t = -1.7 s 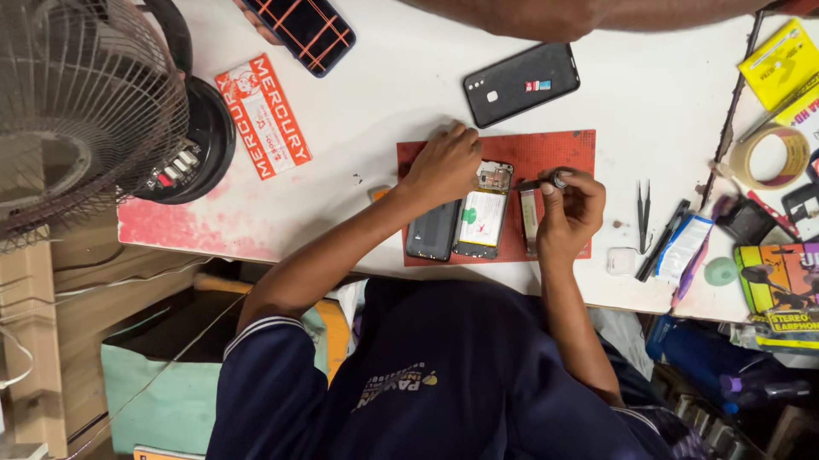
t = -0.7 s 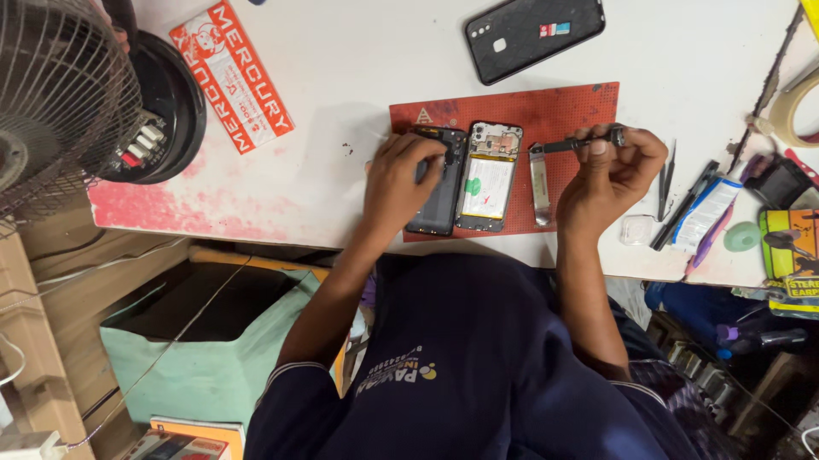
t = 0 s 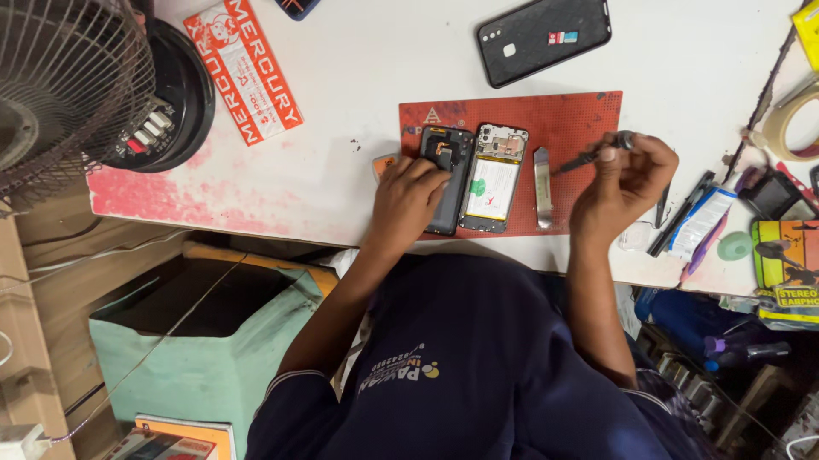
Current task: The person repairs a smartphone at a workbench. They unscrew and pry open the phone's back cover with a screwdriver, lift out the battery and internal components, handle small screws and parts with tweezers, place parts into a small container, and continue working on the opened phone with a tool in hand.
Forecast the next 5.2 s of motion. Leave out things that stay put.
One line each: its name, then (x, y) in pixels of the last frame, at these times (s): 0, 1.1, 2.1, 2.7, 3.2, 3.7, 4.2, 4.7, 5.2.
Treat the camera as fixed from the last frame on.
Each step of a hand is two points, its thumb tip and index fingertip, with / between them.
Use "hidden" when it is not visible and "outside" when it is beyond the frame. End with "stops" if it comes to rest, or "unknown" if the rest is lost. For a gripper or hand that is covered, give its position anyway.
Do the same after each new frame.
small screwdriver: (594, 155) (554, 182) stops
thin metal bracket plate: (442, 172) hidden (439, 199) stops
left hand: (444, 185)/(446, 178) (483, 147)/(480, 144) (411, 210)/(414, 203) (474, 151)/(477, 129) (499, 127)/(490, 125) (496, 124)/(484, 117) (497, 119)/(488, 118) (494, 118)/(492, 115) (497, 128)/(492, 119)
right hand: (605, 144)/(633, 139) (560, 171)/(565, 160) (726, 167)/(756, 95) (513, 146)/(514, 117) (564, 163)/(565, 143) (570, 171)/(569, 155) (554, 172)/(550, 157) (545, 173)/(541, 159) (542, 173)/(544, 157)

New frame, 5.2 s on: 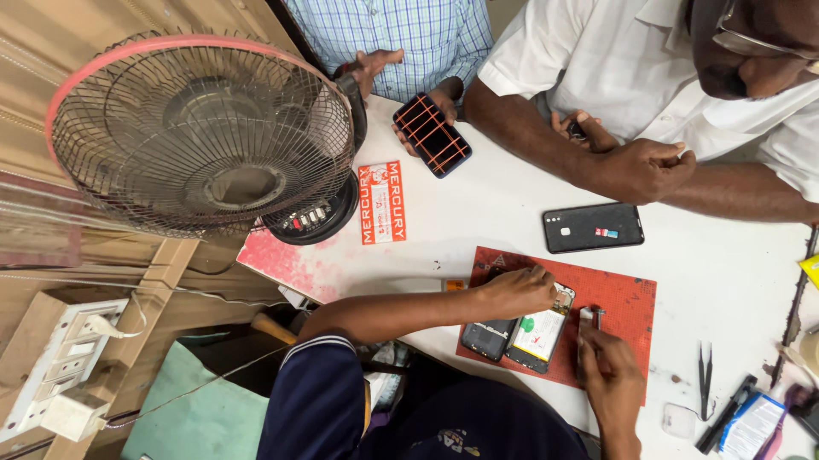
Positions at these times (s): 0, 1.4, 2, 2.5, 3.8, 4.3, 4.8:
left hand: (546, 294)/(543, 286) (536, 294)/(540, 288) (551, 295)/(549, 296) (543, 293)/(546, 294) (484, 310)/(479, 306) (538, 307)/(528, 281) (557, 311)/(539, 282)
right hand: (584, 342)/(587, 328) (585, 320)/(586, 308) (594, 337)/(593, 323) (591, 347)/(590, 335) (595, 345)/(610, 331) (527, 354)/(561, 322) (525, 363)/(587, 327)

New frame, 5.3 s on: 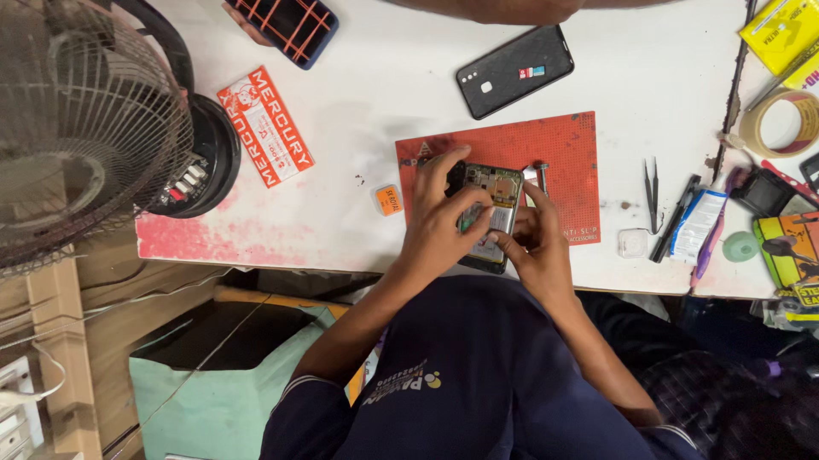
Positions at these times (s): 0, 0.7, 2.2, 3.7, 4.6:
opened phone body with battery: (489, 218) (484, 228) (467, 234) stops
left hand: (487, 210)/(481, 204) (486, 212)/(484, 205) (453, 200)/(452, 188) (463, 184)/(456, 169) (470, 183)/(465, 171)
right hand: (492, 237)/(525, 184) (488, 239)/(522, 185) (475, 251)/(502, 192) (476, 236)/(496, 180) (470, 241)/(492, 185)

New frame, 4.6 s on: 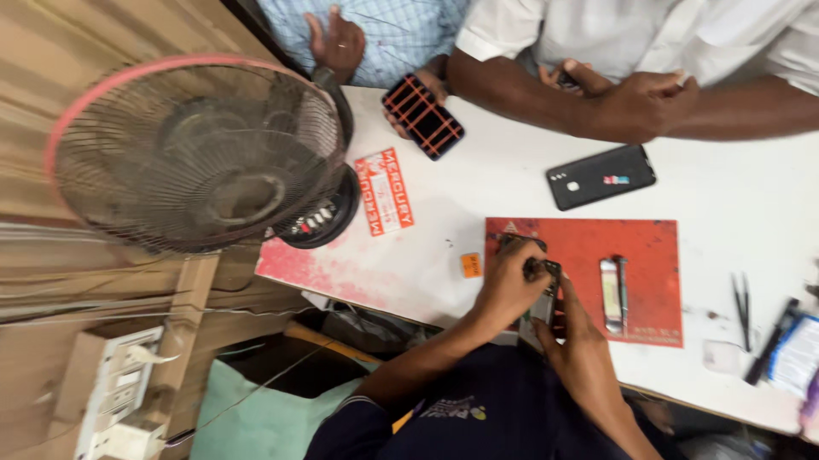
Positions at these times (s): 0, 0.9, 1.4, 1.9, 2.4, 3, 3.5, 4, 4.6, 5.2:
opened phone body with battery: (541, 308) (538, 307) (531, 308) (542, 317) (545, 337) (513, 338) (511, 343) (526, 349) (537, 353) (539, 356)
black tweezers: (742, 313) (742, 313) (742, 313) (742, 313) (742, 313) (742, 313) (742, 313) (725, 296) (650, 349) (641, 337)
left hand: (545, 268)/(542, 256) (541, 265)/(540, 250) (533, 267)/(534, 250) (523, 273)/(534, 248) (531, 284)/(544, 265) (519, 303)/(527, 282) (517, 313)/(528, 285) (529, 321)/(544, 289) (544, 330)/(555, 299) (553, 332)/(567, 302)
right hand: (537, 325)/(567, 274) (536, 324)/(564, 276) (531, 323)/(555, 276) (553, 336)/(580, 278) (561, 357)/(584, 294) (581, 343)/(591, 312) (736, 328)/(757, 305) (726, 315)/(723, 290) (613, 354)/(623, 330) (603, 342)/(611, 331)

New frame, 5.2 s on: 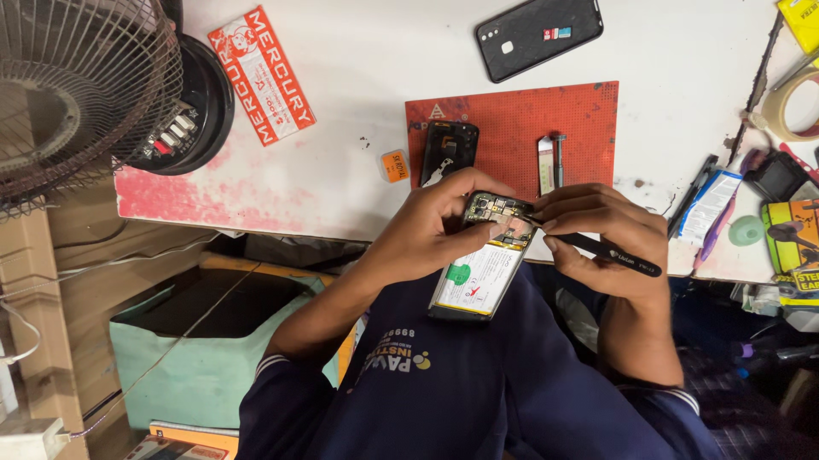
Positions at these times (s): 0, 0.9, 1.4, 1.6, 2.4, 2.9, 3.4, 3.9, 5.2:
opened phone body with battery: (481, 258) (485, 255) (486, 253) (486, 252) (480, 252) (481, 249) (393, 213) (430, 235) (526, 286)
black tweezers: (599, 249) (603, 245) (597, 244) (595, 240) (561, 253) (559, 265) (600, 202) (611, 225) (654, 272)
tiny phone camera module: hidden hidden hidden hidden (512, 208) (515, 217) (551, 196) (583, 177) (583, 177)
left hand: (493, 231)/(507, 196) (500, 231)/(512, 199) (499, 226)/(512, 196) (500, 219)/(511, 194) (502, 215)/(506, 194) (495, 208)/(498, 188) (375, 170)/(375, 150) (422, 191)/(426, 167) (526, 261)/(549, 212)
right hand: (544, 234)/(553, 223) (547, 238)/(559, 228) (546, 234)/(557, 225) (543, 231)/(557, 219) (511, 218)/(523, 211) (517, 219)/(538, 217) (591, 188)/(593, 180) (591, 196)/(602, 193) (564, 274)/(630, 240)

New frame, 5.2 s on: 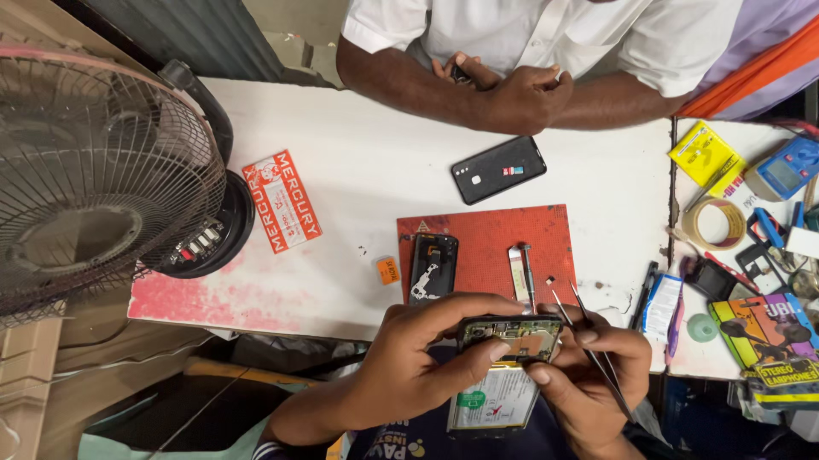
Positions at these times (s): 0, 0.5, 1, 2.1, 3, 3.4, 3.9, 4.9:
opened phone body with battery: (502, 374) (524, 306) (489, 291) (479, 288) (476, 281) stops
black tweezers: (592, 351) (589, 300) (540, 281) (511, 283) (517, 306) (521, 299) (528, 323) (528, 317)
small plastic box with orange label: (388, 270) (388, 270) (387, 272) (390, 265) (451, 294) (461, 298) (469, 302) (497, 307)
left hand: (498, 349)/(512, 307) (385, 245)/(375, 220) (376, 289)/(380, 255) (400, 281)/(383, 247) (458, 312)/(441, 278) (462, 325)/(455, 272) (472, 319)/(464, 271) (479, 313)/(487, 284)
right hand: (540, 367)/(589, 334) (548, 299)/(576, 282) (509, 280)/(526, 263) (491, 280)/(505, 261) (474, 308)/(492, 289) (480, 307)/(500, 284) (484, 323)/(497, 294) (488, 317)/(507, 307)

